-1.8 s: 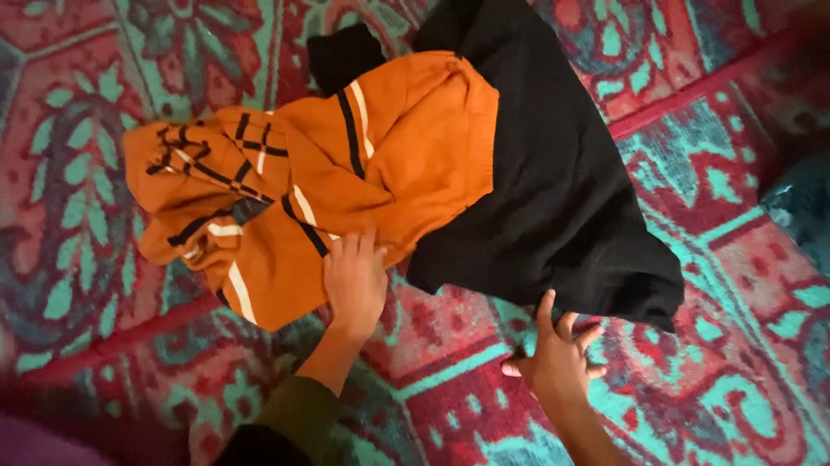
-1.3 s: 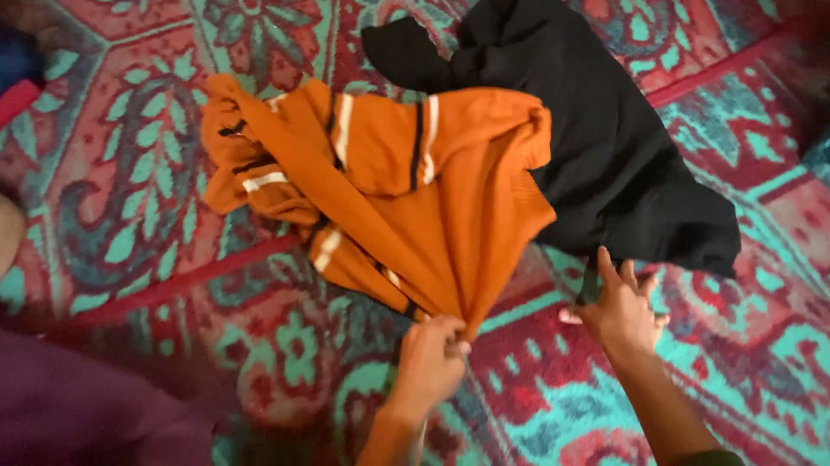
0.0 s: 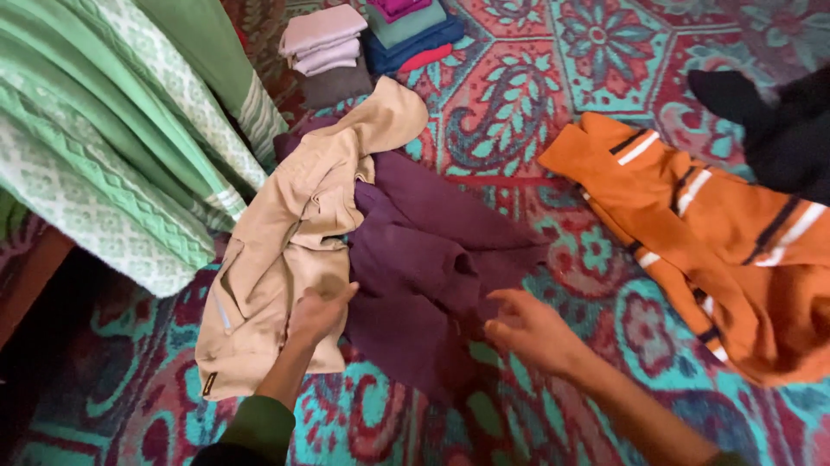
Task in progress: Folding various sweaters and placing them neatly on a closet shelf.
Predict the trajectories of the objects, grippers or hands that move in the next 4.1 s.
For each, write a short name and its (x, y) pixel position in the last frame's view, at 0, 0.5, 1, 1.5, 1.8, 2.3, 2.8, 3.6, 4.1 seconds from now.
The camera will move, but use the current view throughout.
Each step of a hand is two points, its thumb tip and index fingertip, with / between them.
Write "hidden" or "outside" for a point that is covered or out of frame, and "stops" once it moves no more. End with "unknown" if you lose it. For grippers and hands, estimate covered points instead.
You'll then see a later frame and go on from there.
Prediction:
beige sleeveless hoodie: (296, 239) (401, 253) (794, 385) outside outside outside outside outside outside
left hand: (357, 286)/(318, 296) (485, 325)/(493, 319) (611, 270)/(576, 266) outside outside outside outside (763, 382)/(760, 396) outside
right hand: (490, 331)/(490, 298) (433, 271)/(447, 277) unknown

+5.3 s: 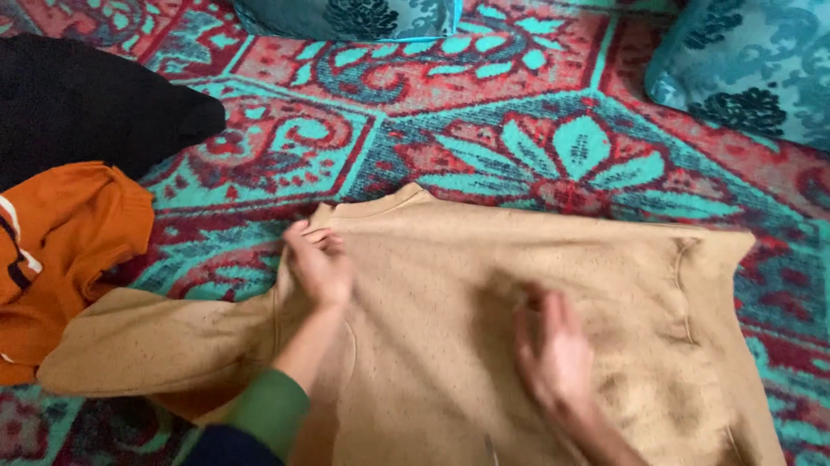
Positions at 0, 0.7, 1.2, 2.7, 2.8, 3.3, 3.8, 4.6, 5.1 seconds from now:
beige sleeveless hoodie: (460, 337) (436, 314) (493, 319) (475, 397) (465, 402) (466, 394) (479, 412) (460, 367) (488, 331)
left hand: (295, 233)/(308, 223) (300, 248)/(288, 218) (468, 258)/(466, 215) (365, 458)/(330, 424) outside/(268, 458) outside outside/(346, 428) (348, 341)/(342, 301) (450, 286)/(447, 246)
right hand: (520, 311)/(524, 290) (484, 239)/(496, 207) (655, 236)/(675, 208) outside outside outside outside (504, 368)/(512, 313) (565, 286)/(553, 266)

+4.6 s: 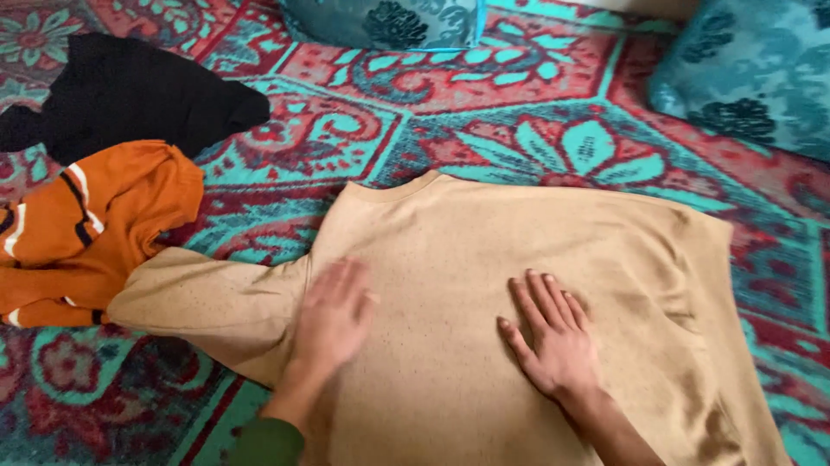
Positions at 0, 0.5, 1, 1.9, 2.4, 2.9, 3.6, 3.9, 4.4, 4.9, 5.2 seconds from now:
beige sleeveless hoodie: (467, 324) (493, 297) (506, 292) (480, 287) (480, 299) (470, 345) (463, 344) (458, 340) (473, 304) (474, 284) (474, 287)
left hand: (368, 297)/(365, 262) (461, 257)/(459, 223) (469, 253)/(464, 216) (395, 189)/(395, 177) (395, 227)/(389, 185) (365, 381)/(344, 342) outside outside (351, 364)/(367, 347) (410, 314)/(415, 295) (488, 357)/(485, 311)
right hand: (506, 325)/(515, 280) (563, 257)/(554, 243) (651, 219)/(658, 185) (646, 197)/(650, 197) (632, 222)/(648, 192) (667, 448)/(696, 405) outside outside (764, 372)/(742, 345) (673, 314)/(686, 289) (548, 353)/(552, 303)

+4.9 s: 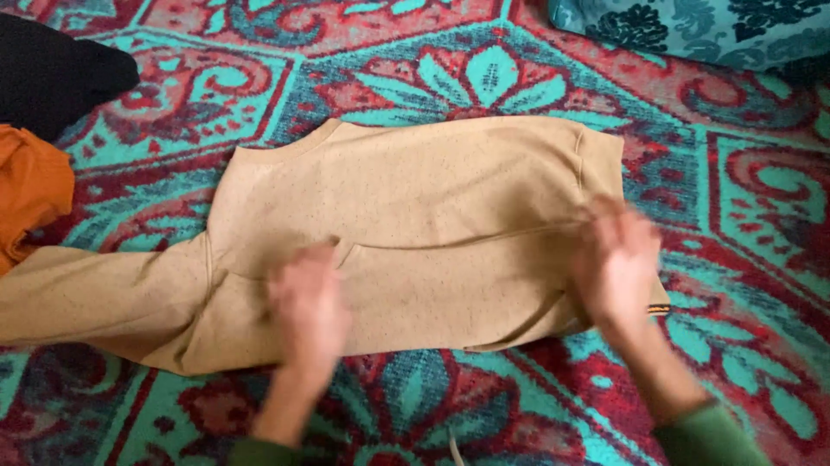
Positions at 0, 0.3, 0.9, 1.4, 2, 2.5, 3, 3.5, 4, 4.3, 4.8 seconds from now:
beige sleeveless hoodie: (389, 239) (388, 243) (388, 241) (398, 250) (406, 247) (408, 250) (380, 279) (378, 280) (376, 283) (393, 283) (343, 292)
left hand: (331, 279)/(331, 259) (409, 308)/(403, 264) (324, 265)/(327, 245) (308, 201)/(322, 198) (333, 162)/(327, 157) (337, 168)/(329, 147) (303, 330)/(315, 293) (242, 303)/(239, 315) (225, 333)/(209, 331) (316, 264)/(308, 228) (383, 261)/(378, 219)
right hand: (578, 238)/(587, 213) (465, 294)/(467, 246) (440, 295)/(449, 242) (230, 406)/(237, 400) (342, 309)/(314, 305) (494, 148)/(513, 87) (603, 281)/(621, 248) (606, 251)/(608, 253) (624, 275)/(635, 295) (434, 275)/(445, 232) (412, 285)/(410, 239)

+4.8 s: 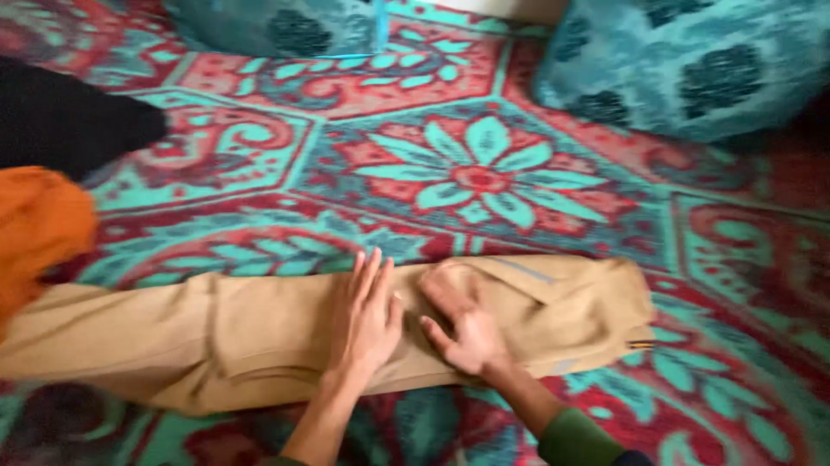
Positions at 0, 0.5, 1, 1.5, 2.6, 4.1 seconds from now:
beige sleeveless hoodie: (357, 330) (365, 328) (373, 330) (358, 326) (331, 335) (395, 313)
left hand: (394, 301)/(391, 262) (436, 313)/(419, 273) (345, 342)/(323, 301) (417, 344)/(427, 306) (378, 280)/(435, 275) (425, 263)/(478, 263)
right hand: (421, 323)/(420, 281) (613, 277)/(630, 258) (532, 336)/(539, 294) (604, 327)/(625, 343) (437, 377)/(441, 342) (506, 294)/(519, 251)

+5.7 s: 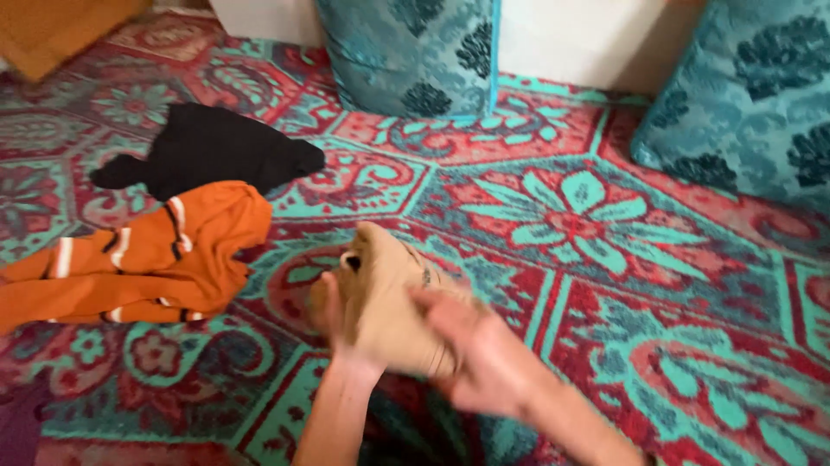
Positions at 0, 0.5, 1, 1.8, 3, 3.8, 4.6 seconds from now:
beige sleeveless hoodie: (396, 304) (439, 299) (443, 302) (442, 301) (442, 303) (447, 309) (442, 299)
left hand: (370, 275)/(381, 256) (373, 312)/(370, 301) (429, 330)/(445, 306) (426, 338)/(455, 321) (451, 349)/(427, 304) (439, 329)/(434, 304) (419, 290)/(364, 254)
right hand: (445, 367)/(426, 330) (464, 414)/(447, 371) (448, 361)/(446, 338) (456, 386)/(448, 377) (448, 320)/(458, 323) (418, 226)/(442, 218) (498, 295)/(491, 280)

